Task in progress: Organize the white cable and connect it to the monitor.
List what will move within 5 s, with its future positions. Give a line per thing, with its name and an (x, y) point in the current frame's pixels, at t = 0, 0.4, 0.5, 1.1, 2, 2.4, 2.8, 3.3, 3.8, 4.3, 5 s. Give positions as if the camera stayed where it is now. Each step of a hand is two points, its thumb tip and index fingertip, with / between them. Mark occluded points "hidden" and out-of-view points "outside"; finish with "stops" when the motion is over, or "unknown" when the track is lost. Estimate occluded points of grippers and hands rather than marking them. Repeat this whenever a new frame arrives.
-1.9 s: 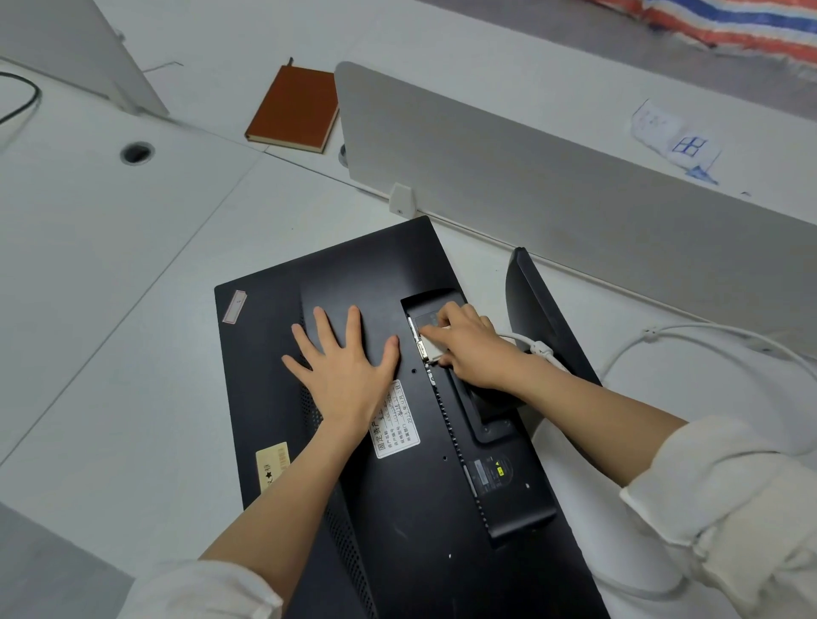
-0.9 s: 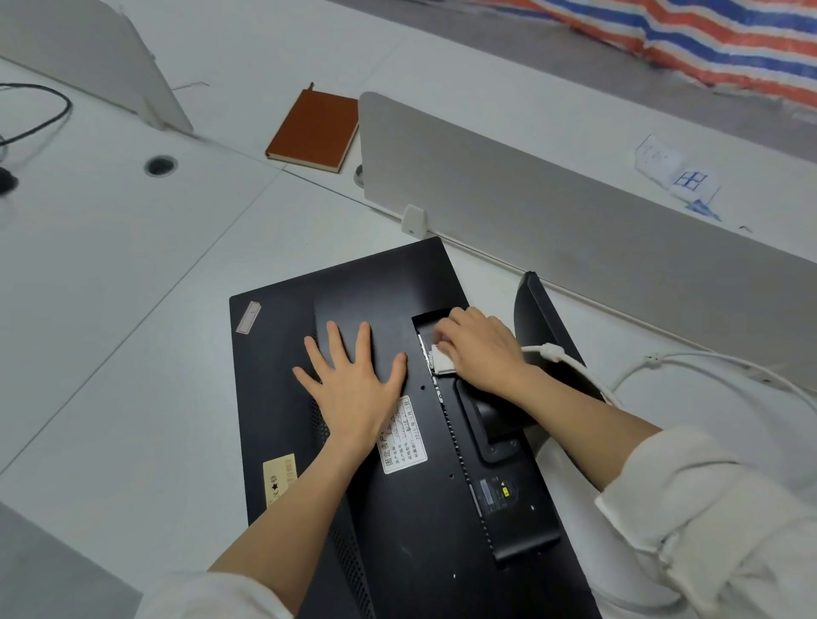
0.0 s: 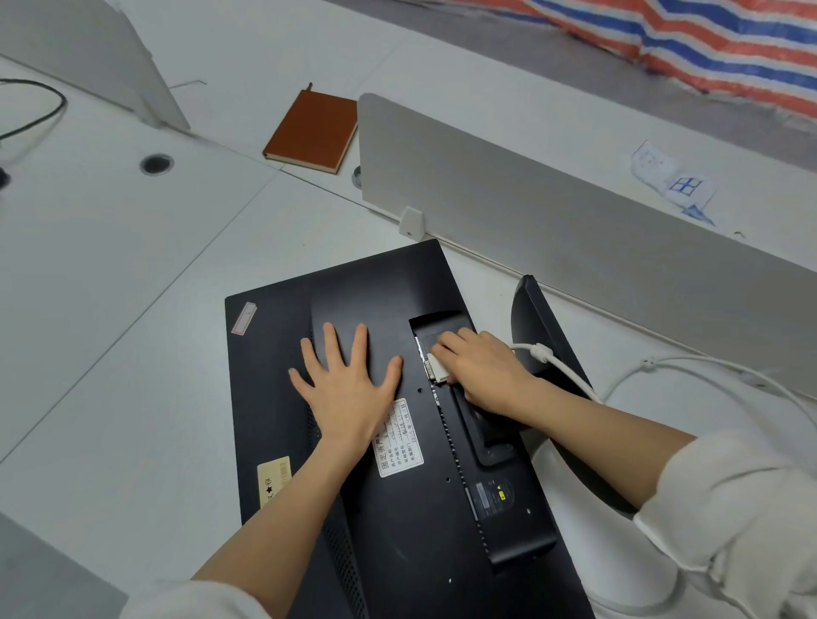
left hand: (396, 358)/(361, 327) (391, 362)/(347, 330) stops
right hand: (458, 381)/(445, 359) (464, 392)/(454, 369) (457, 381)/(447, 361) (463, 393)/(450, 366) (447, 369)/(433, 347) (449, 374)/(436, 349) (452, 379)/(432, 342) (461, 386)/(446, 357) (461, 345)/(454, 325) (448, 372)/(449, 350) (452, 374)/(433, 347)

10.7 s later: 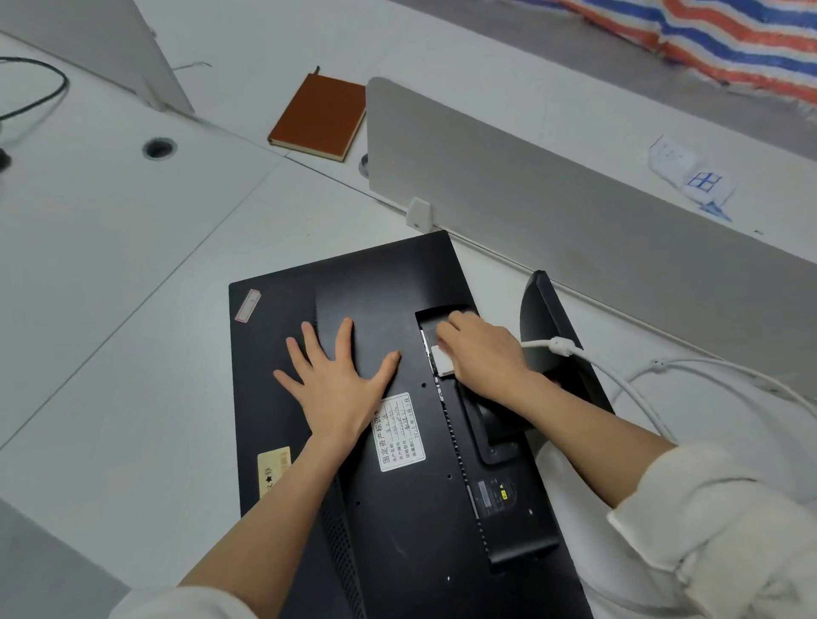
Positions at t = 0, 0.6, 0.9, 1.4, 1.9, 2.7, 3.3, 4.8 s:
left hand: (394, 352)/(346, 316) (393, 352)/(345, 317) (394, 352)/(346, 317) (396, 351)/(346, 317) (397, 351)/(349, 316) (397, 350)/(350, 313) (455, 385)/(437, 362) (449, 370)/(429, 350)
right hand: (448, 342)/(448, 338) (442, 379)/(445, 344) (463, 394)/(462, 368) (441, 369)/(442, 347) (436, 367)/(437, 346) (485, 349)/(471, 342) (475, 345)/(457, 348) (475, 357)/(457, 343)

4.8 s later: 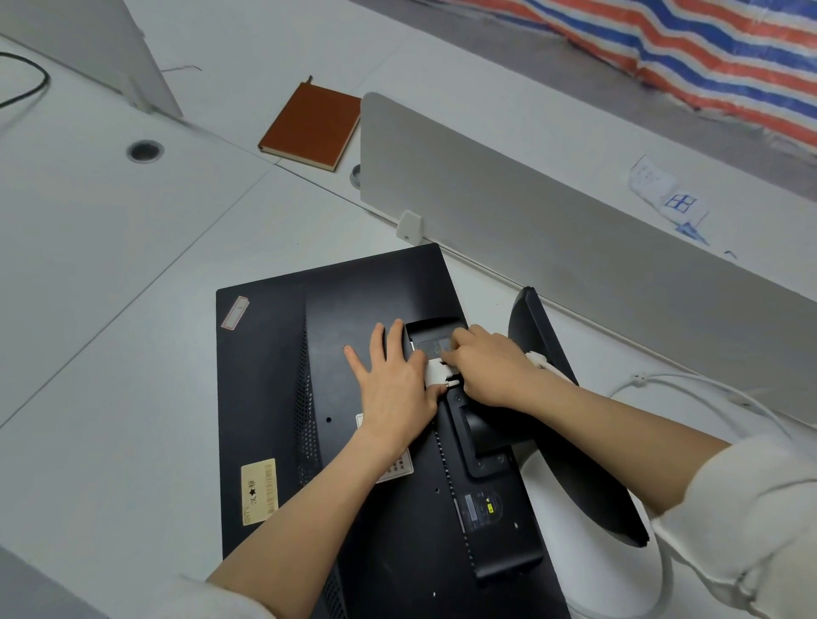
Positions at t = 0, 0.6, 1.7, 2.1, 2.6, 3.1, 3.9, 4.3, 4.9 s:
right hand: (463, 371)/(446, 356) (462, 366)/(446, 348) (448, 350)/(441, 341) (443, 347)/(438, 339) (447, 350)/(436, 343) (446, 348)/(440, 344) (448, 349)/(438, 344) (449, 346)/(438, 340) (451, 349)/(445, 352)

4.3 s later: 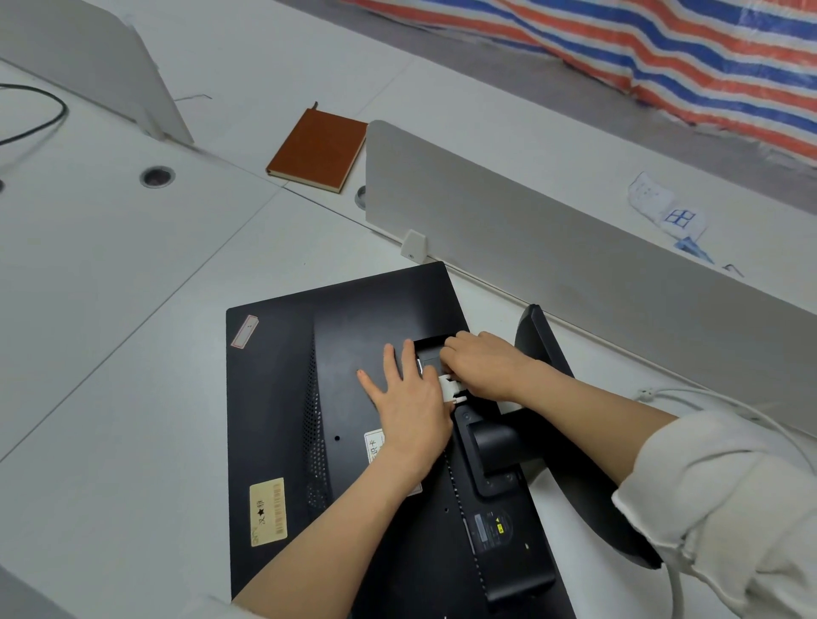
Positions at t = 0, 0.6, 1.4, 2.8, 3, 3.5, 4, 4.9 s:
left hand: (443, 397)/(427, 377) (446, 397)/(431, 379) (439, 409)/(430, 391) (434, 411)/(425, 394) (434, 409)/(426, 392) (435, 410)/(425, 392) (436, 410)/(425, 389) (443, 406)/(430, 381)
right hand: (456, 363)/(445, 358) (458, 367)/(453, 369) (457, 366)/(448, 363) (450, 364)/(447, 362) (451, 360)/(446, 353) (466, 374)/(451, 356) (464, 391)/(468, 383) (471, 429)/(469, 406)

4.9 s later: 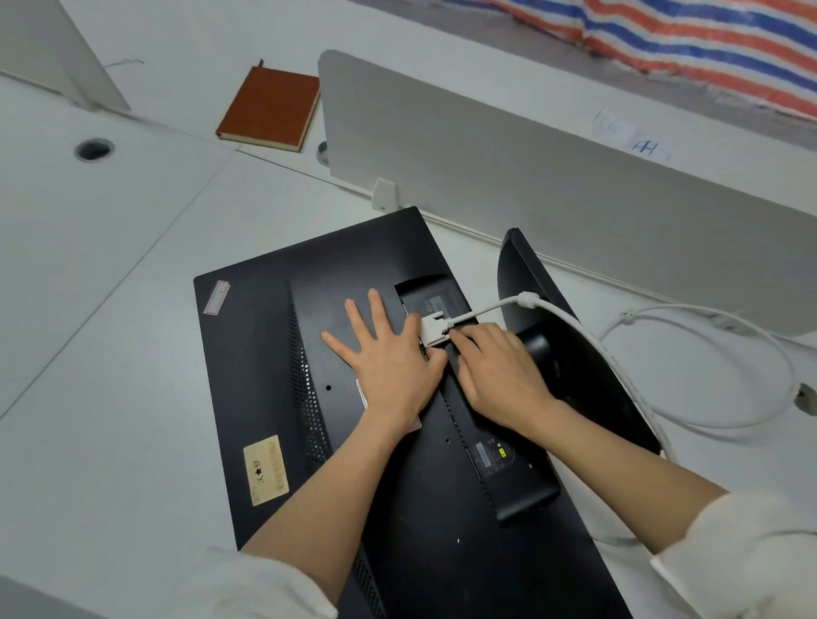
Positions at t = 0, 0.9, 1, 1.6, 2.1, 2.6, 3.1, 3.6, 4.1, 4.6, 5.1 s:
white monitor cable: (628, 316) (637, 315) (639, 317) (651, 314) stops
left hand: (432, 346)/(416, 324) (430, 348)/(416, 325) (426, 347)/(414, 321) (441, 343)/(446, 333) (439, 346)/(442, 335) (439, 339)/(438, 332) (437, 338)/(439, 334) (440, 339)/(437, 329) (443, 340)/(441, 330) (438, 334)/(432, 330) (436, 346)/(438, 340)
right hand: (462, 362)/(458, 344) (461, 372)/(457, 347) (466, 372)/(460, 357) (521, 303)/(540, 241) stops

